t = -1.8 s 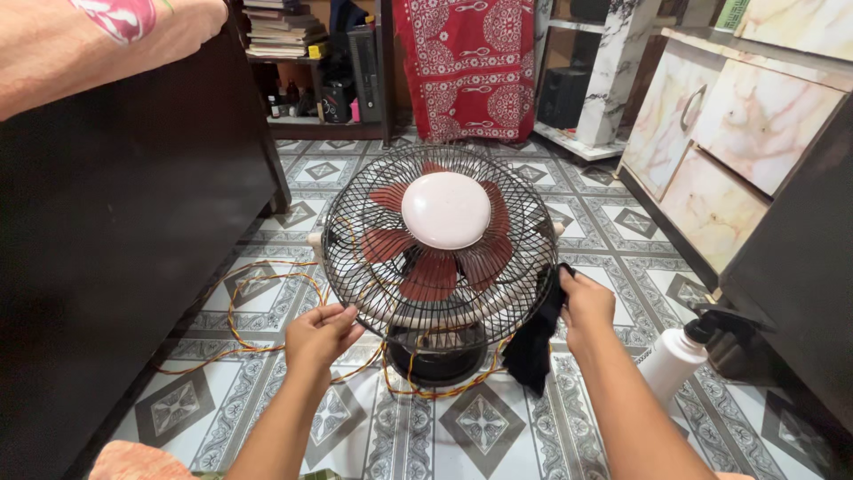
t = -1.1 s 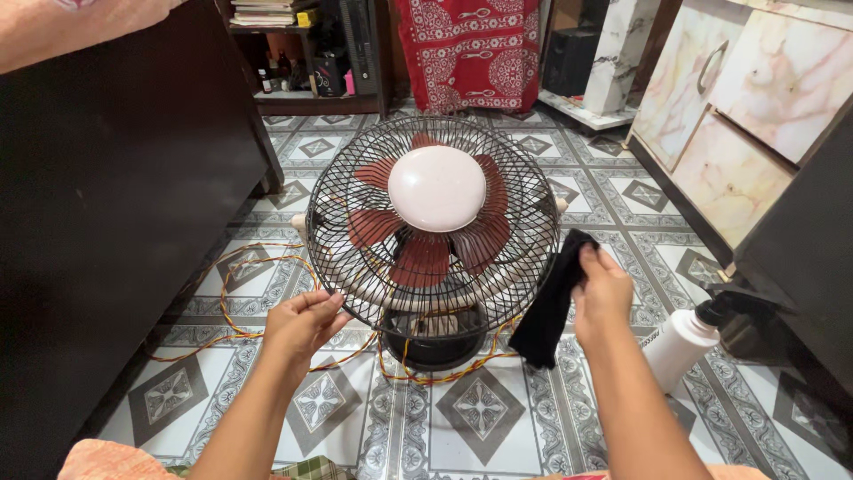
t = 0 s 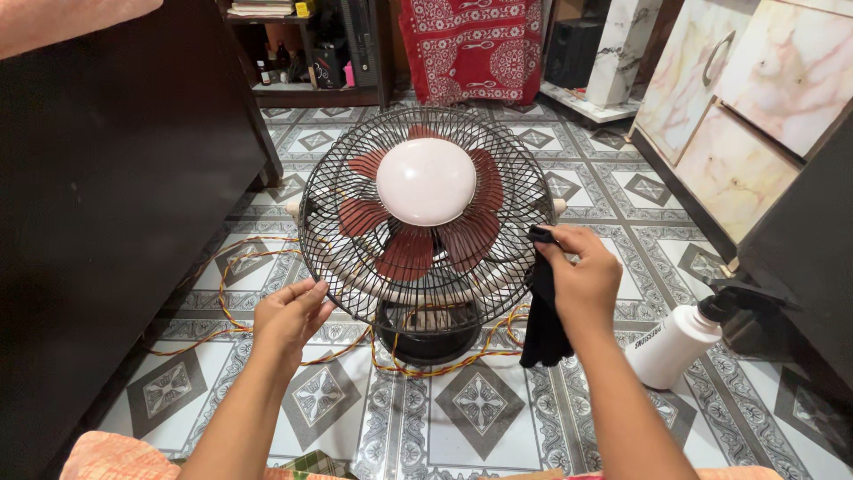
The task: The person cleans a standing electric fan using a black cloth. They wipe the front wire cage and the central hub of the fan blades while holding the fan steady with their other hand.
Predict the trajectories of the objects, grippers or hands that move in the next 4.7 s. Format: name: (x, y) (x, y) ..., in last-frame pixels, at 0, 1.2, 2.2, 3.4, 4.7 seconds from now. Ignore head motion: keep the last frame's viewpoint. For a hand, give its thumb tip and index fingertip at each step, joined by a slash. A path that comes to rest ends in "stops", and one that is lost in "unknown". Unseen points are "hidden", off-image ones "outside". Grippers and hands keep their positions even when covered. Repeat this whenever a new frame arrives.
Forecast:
black cloth: (545, 304) (528, 327) (522, 344) (522, 344) (516, 360)
right hand: (543, 247)/(546, 233) (556, 259)/(557, 253) (539, 272)/(543, 260) (539, 281)/(540, 273) (537, 277)/(544, 271)

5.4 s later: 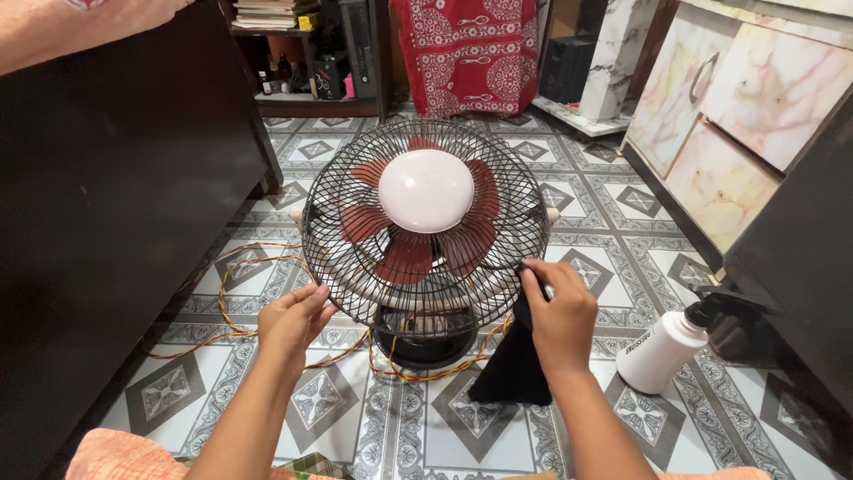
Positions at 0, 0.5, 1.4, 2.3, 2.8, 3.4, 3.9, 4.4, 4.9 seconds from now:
electric fan with red blades: (425, 228) (426, 229) (427, 228) (427, 228) (427, 228) (427, 227) (426, 228) (427, 228) (444, 227)
black cloth: (514, 355) (511, 351) (509, 346) (520, 327) (518, 324) (519, 330) (512, 354) (491, 372) (514, 353)
left hand: (325, 290)/(323, 288) (325, 292)/(323, 289) (327, 291)/(324, 288) (325, 290)/(321, 288) (323, 291)/(319, 289) (326, 290)/(321, 287) (326, 290)/(323, 287) (327, 290)/(333, 295) (369, 310)/(375, 310)
right hand: (527, 272)/(530, 264) (528, 285)/(535, 281) (540, 275)/(538, 274) (546, 263)/(544, 260) (551, 258)/(543, 251) (545, 264)/(536, 267) (534, 288)/(527, 296) (504, 317)/(502, 321) (549, 298)/(555, 295)

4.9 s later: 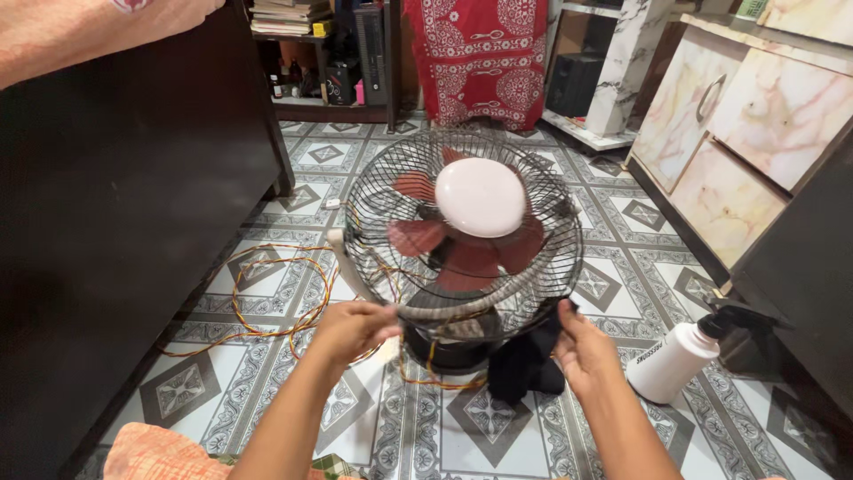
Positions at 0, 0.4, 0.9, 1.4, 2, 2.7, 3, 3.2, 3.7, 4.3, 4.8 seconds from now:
left hand: (390, 313)/(395, 313) (409, 317)/(403, 326) stops
right hand: (562, 307)/(567, 304) (571, 310)/(564, 309) (566, 313)/(557, 312) (566, 306)/(549, 311) (563, 308)/(552, 318) (567, 307)/(566, 312) stops

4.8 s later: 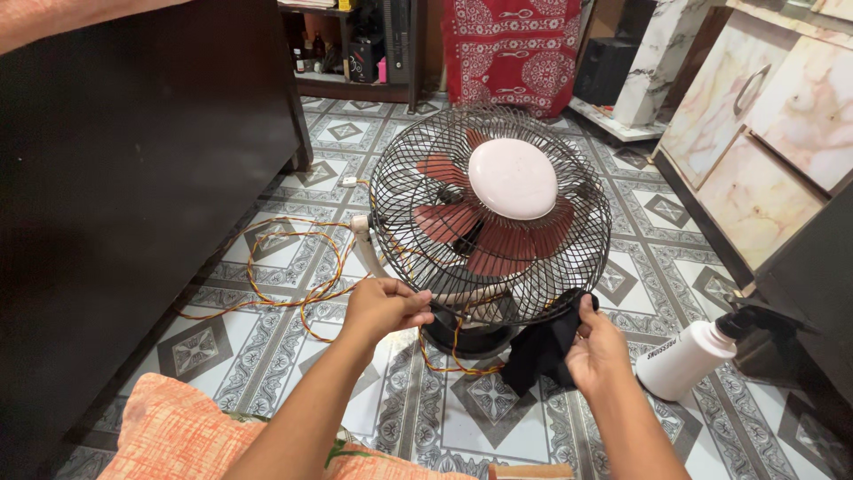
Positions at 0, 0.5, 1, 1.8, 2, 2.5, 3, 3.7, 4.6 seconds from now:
electric fan with red blades: (489, 220) (488, 219) (489, 220) (489, 220) (487, 219) (487, 220) (487, 220) (491, 218) (472, 216)
black cloth: (542, 343) (546, 342) (542, 342) (534, 342) (535, 344) (536, 349) (559, 353) (545, 341) (524, 344)
left hand: (427, 294)/(422, 302) (426, 293)/(422, 303) (427, 293)/(422, 302) (426, 295)/(422, 303) (426, 293)/(420, 303) (426, 293)/(417, 303) (426, 294)/(416, 304) (428, 294)/(420, 303) (370, 262)/(373, 269)
right hand: (586, 298)/(580, 302) (586, 299)/(580, 298) (580, 297)/(570, 303) (584, 299)/(560, 300) (583, 296)/(575, 298) (588, 300)/(566, 311) (620, 300)/(610, 306) (589, 283)/(599, 279) (555, 294)/(551, 295)

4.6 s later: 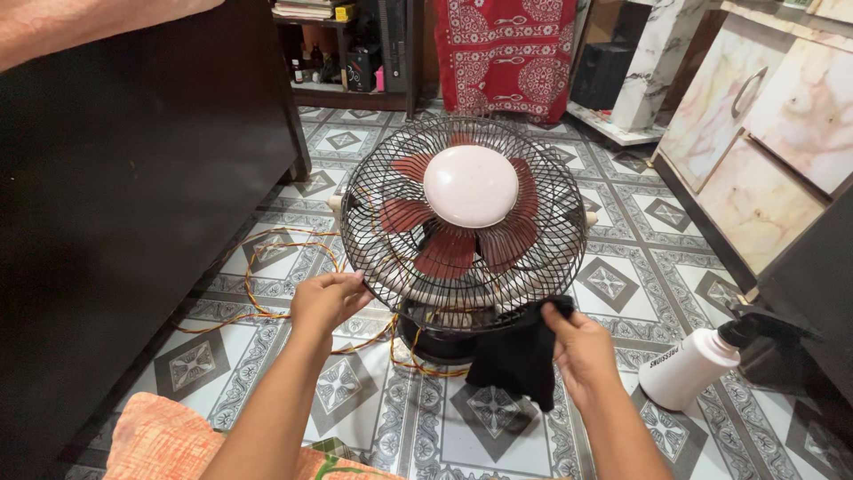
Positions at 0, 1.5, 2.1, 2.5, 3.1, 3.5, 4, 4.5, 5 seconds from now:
electric fan with red blades: (462, 227) (456, 227) (455, 223) (459, 228) (440, 223) (449, 222) stops
black cloth: (517, 357) (523, 358) (510, 353) (551, 314) (532, 324) (517, 347) (544, 302) (539, 354) (503, 350)
left hand: (359, 275)/(362, 282) (345, 272)/(348, 276) (386, 272)/(392, 299) (389, 281)/(386, 307) (366, 270)/(362, 294) (405, 264)/(309, 261) (454, 341)/(447, 245) (438, 333)/(450, 241) (440, 331)/(454, 245)
right hand: (548, 306)/(545, 307) (557, 297)/(552, 290) (548, 296)/(547, 290) (575, 278)/(571, 265) (571, 283)/(565, 277) (549, 297)/(552, 288) (490, 296)/(501, 255) (564, 291)/(570, 275) (536, 307)/(540, 291)

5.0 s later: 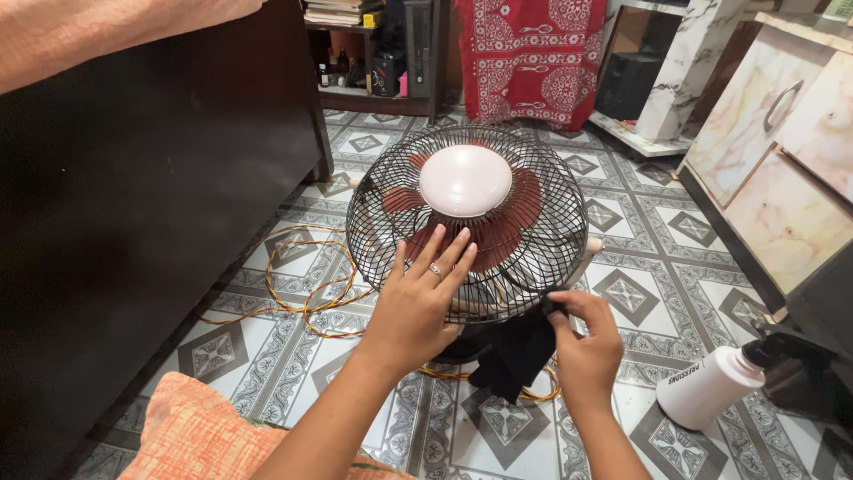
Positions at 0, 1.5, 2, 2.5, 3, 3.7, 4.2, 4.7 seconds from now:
black cloth: (517, 352) (545, 319) (579, 295) (589, 359) (584, 298) (584, 292) (598, 303) (635, 315)
left hand: (456, 330)/(472, 246) (482, 321)/(503, 204) (497, 329)/(505, 222) (497, 347)/(481, 215) (526, 267)/(496, 188) (524, 267)/(495, 190) (527, 268)/(497, 191) (588, 268)/(595, 218)
right hand: (551, 311)/(556, 295) (572, 278)/(577, 254) (588, 244)/(592, 229) (594, 285)/(596, 272) (620, 228)/(621, 220) (602, 231)/(595, 227) (614, 253)/(600, 243) (671, 255)/(658, 252)

